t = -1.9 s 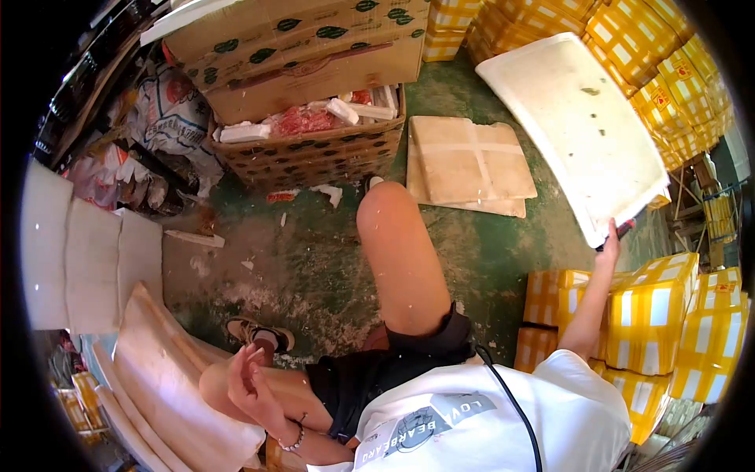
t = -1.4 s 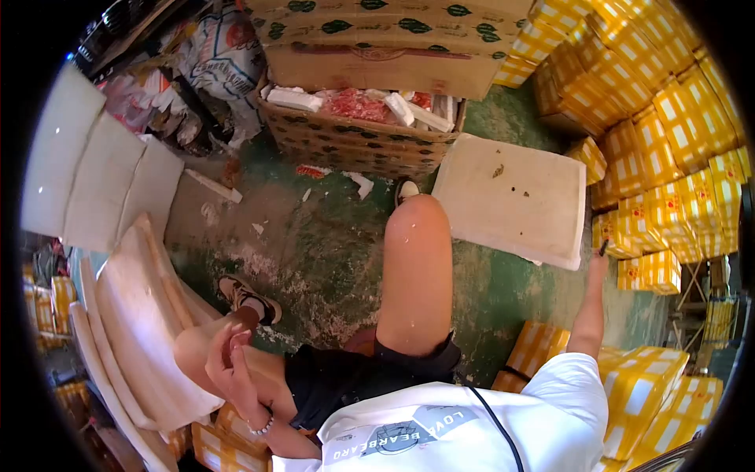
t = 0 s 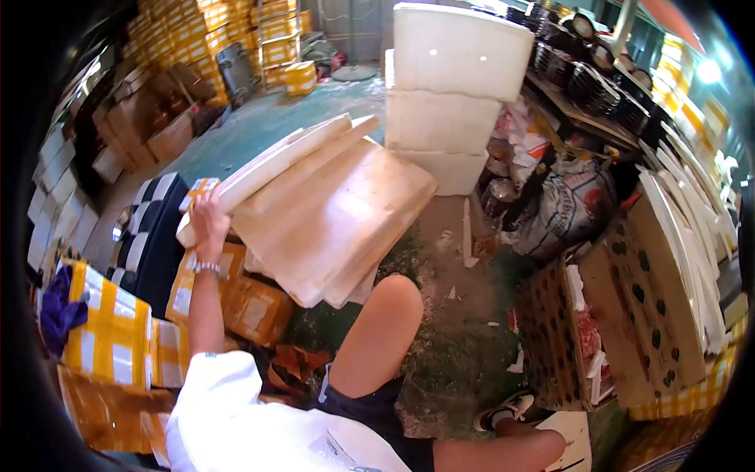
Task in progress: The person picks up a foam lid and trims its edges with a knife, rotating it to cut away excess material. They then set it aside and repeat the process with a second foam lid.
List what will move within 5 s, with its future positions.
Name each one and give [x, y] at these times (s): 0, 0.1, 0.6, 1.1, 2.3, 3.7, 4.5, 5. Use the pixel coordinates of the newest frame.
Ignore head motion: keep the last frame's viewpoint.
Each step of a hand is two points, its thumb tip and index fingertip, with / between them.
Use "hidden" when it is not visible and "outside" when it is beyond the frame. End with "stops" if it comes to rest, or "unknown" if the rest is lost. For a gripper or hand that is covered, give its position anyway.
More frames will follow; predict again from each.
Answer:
stained foam lid with raised rim: [262, 169] [263, 165] [434, 229] [476, 340] [634, 282] [495, 393] [446, 359] [457, 365]
red and black utility knife: hidden hidden outside outside [595, 364] [548, 371] [524, 370] [493, 346]
left hand: [217, 209]/[216, 188] [218, 213]/[213, 193] [273, 244]/[288, 228] [418, 331]/[427, 327] [491, 337]/[500, 321] [458, 316]/[462, 289] [475, 285]/[482, 243] [493, 292]/[500, 255]
right hand: outside/[540, 469] outside/[545, 470] [588, 469]/[591, 466] [566, 464]/[569, 460] [583, 371]/[580, 368] [535, 377]/[530, 373] [516, 375]/[513, 375] [487, 351]/[481, 356]

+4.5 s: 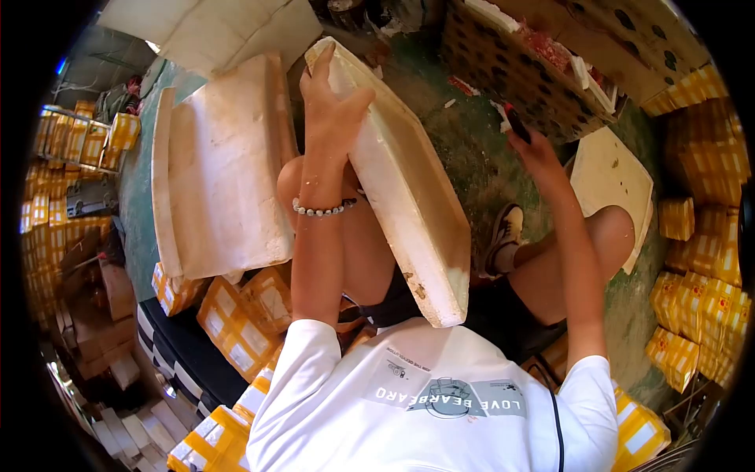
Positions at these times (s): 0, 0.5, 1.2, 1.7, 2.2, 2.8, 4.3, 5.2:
stained foam lid with raised rim: [401, 189] [424, 186] [432, 159] [470, 125] [457, 120] [439, 118] [443, 101] [456, 91]
red and black utility knife: [514, 122] [464, 123] [453, 120] [436, 132] [437, 133] [430, 129] [425, 123] [429, 137]
left hand: [366, 85]/[333, 45] [394, 73]/[364, 36] [395, 71]/[384, 43] [443, 51]/[441, 30] [450, 56]/[453, 9] [421, 58]/[419, 16] [422, 55]/[419, 16] [435, 58]/[435, 16]
right hand: [511, 133]/[509, 134] [462, 132]/[462, 141] [452, 121]/[452, 128] [436, 132]/[434, 141] [438, 132]/[436, 131] [432, 130]/[429, 130] [426, 124]/[425, 128] [426, 143]/[431, 139]

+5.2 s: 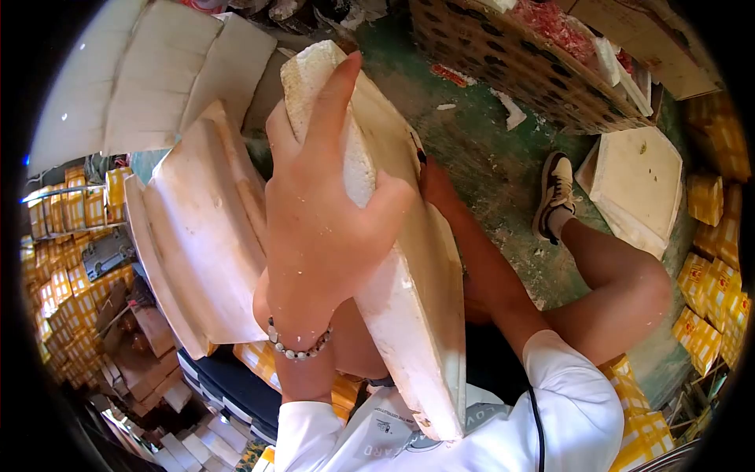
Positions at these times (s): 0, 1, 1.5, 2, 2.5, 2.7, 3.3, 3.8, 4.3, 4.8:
stained foam lid with raised rim: [407, 242] [417, 224] [423, 219] [434, 214] [428, 218] [438, 230] [444, 262] [431, 284] [415, 272] [405, 260]
red and black utility knife: [421, 157] [417, 149] [415, 151] [418, 159] [420, 163] [419, 162] [427, 180] [462, 270] [428, 158] [427, 169]
left hand: [364, 173]/[350, 68] [373, 173]/[362, 57] [376, 171]/[369, 58] [382, 165]/[379, 57] [378, 163]/[373, 53] [391, 163]/[385, 58] [431, 160]/[425, 49] [406, 157]/[380, 56] [392, 154]/[375, 53] [379, 171]/[371, 60]
right hand: [418, 167]/[424, 157] [419, 161]/[421, 149] [414, 165]/[420, 152] [421, 175]/[426, 163] [418, 174]/[426, 164] [420, 175]/[428, 161] [428, 194]/[434, 182] [464, 279]/[474, 281] [428, 165]/[433, 165] [425, 176]/[430, 177]

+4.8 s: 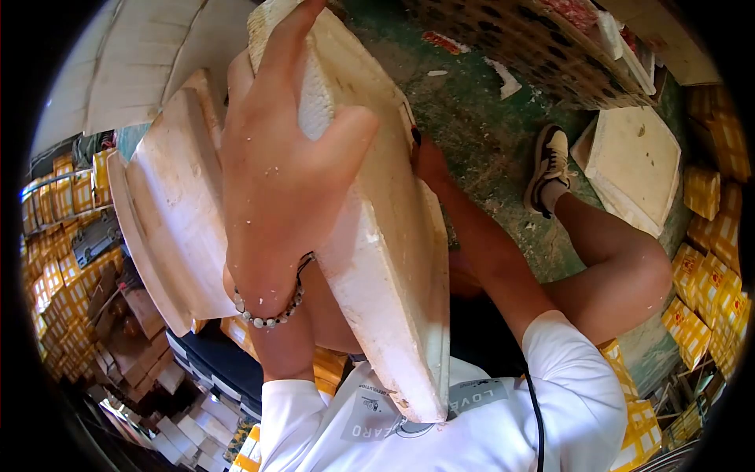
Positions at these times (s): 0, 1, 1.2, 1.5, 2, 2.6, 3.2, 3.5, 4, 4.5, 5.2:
stained foam lid with raised rim: [377, 212] [389, 221] [405, 238] [417, 266] [371, 255] [377, 193] [382, 210] [393, 214] [407, 215] [421, 198] [404, 200]
red and black utility knife: [415, 135] [414, 141] [422, 171] [434, 216] [450, 215] [453, 178] [453, 183] [457, 185] [460, 190] [454, 184] [467, 196]
left hand: [348, 110]/outside [362, 105]/[347, 5] [383, 106]/[352, 9] [425, 131]/[398, 8] [298, 135]/[266, 35] [336, 111]/[298, 32] [351, 97]/outside [370, 95]/outside [387, 90]/outside [393, 82]/outside [368, 97]/outside
right hand: [413, 142]/[418, 143] [414, 156]/[419, 154] [423, 186]/[426, 187] [437, 231]/[440, 230] [447, 226]/[452, 218] [455, 193]/[460, 196] [456, 191]/[465, 200] [461, 195]/[466, 203] [481, 206]/[484, 207] [460, 182]/[470, 195] [476, 207]/[479, 209]

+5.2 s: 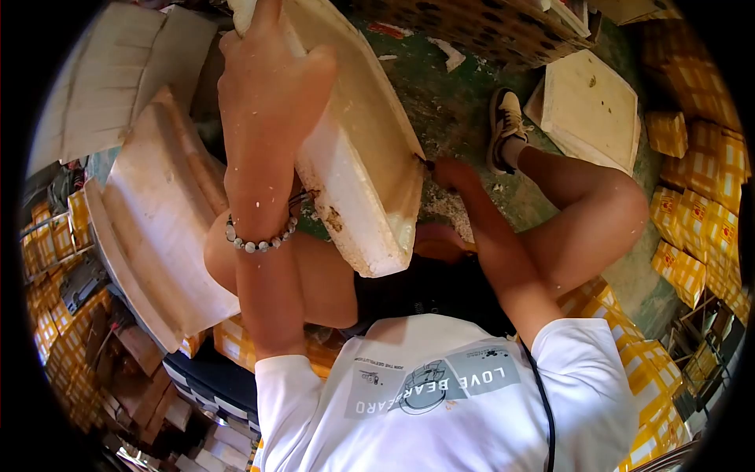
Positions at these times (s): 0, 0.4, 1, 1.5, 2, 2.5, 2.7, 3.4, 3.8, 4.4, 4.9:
stained foam lid with raised rim: [352, 136] [358, 133] [368, 133] [370, 127] [352, 122] [280, 152] [219, 235] [213, 242] [248, 218] hidden hidden
red and black utility knife: [428, 165] [429, 170] [428, 184] [424, 181] [422, 178] [410, 160] [406, 145] outside outside outside hidden
long foam strip: hidden hidden hidden hidden hidden hidden hidden hidden [397, 14] outside hidden
left hand: [310, 54]/outside [322, 44]/outside [335, 43]/outside [332, 33]/outside [305, 43]/outside [145, 181]/[113, 102] [123, 367]/[55, 283] [182, 422]/[133, 400] unknown
right hand: [439, 174]/[443, 176] [430, 178]/[431, 180] [423, 189]/[430, 186] [422, 186]/[428, 177] [424, 183]/[429, 179] [415, 174]/[419, 167] [417, 156]/[420, 149] [430, 11]/[440, 14] [401, 52]/[418, 4] outside unknown

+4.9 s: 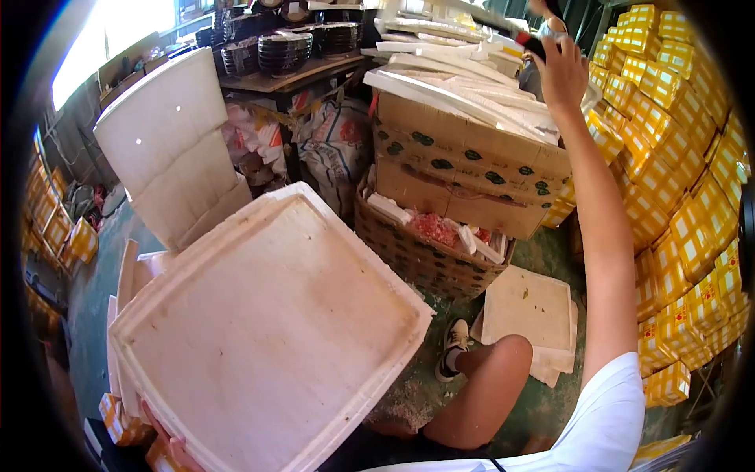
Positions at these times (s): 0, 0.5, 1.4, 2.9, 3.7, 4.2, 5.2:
stained foam lid with raised rim: hidden hidden [269, 288] [372, 312] [379, 305] [384, 312] [380, 313]
red and black utility knife: [525, 39] [514, 97] [386, 264] [375, 288] [365, 291] [369, 299] [367, 301]
long foam strip: [490, 17] [470, 96] [470, 96] hidden hidden hidden hidden
right hand: [535, 54]/[543, 40] [512, 108]/[517, 98] [371, 275]/[375, 280] [375, 288]/[373, 289] [366, 290]/[364, 290] [370, 297]/[367, 301] [369, 300]/[368, 299]

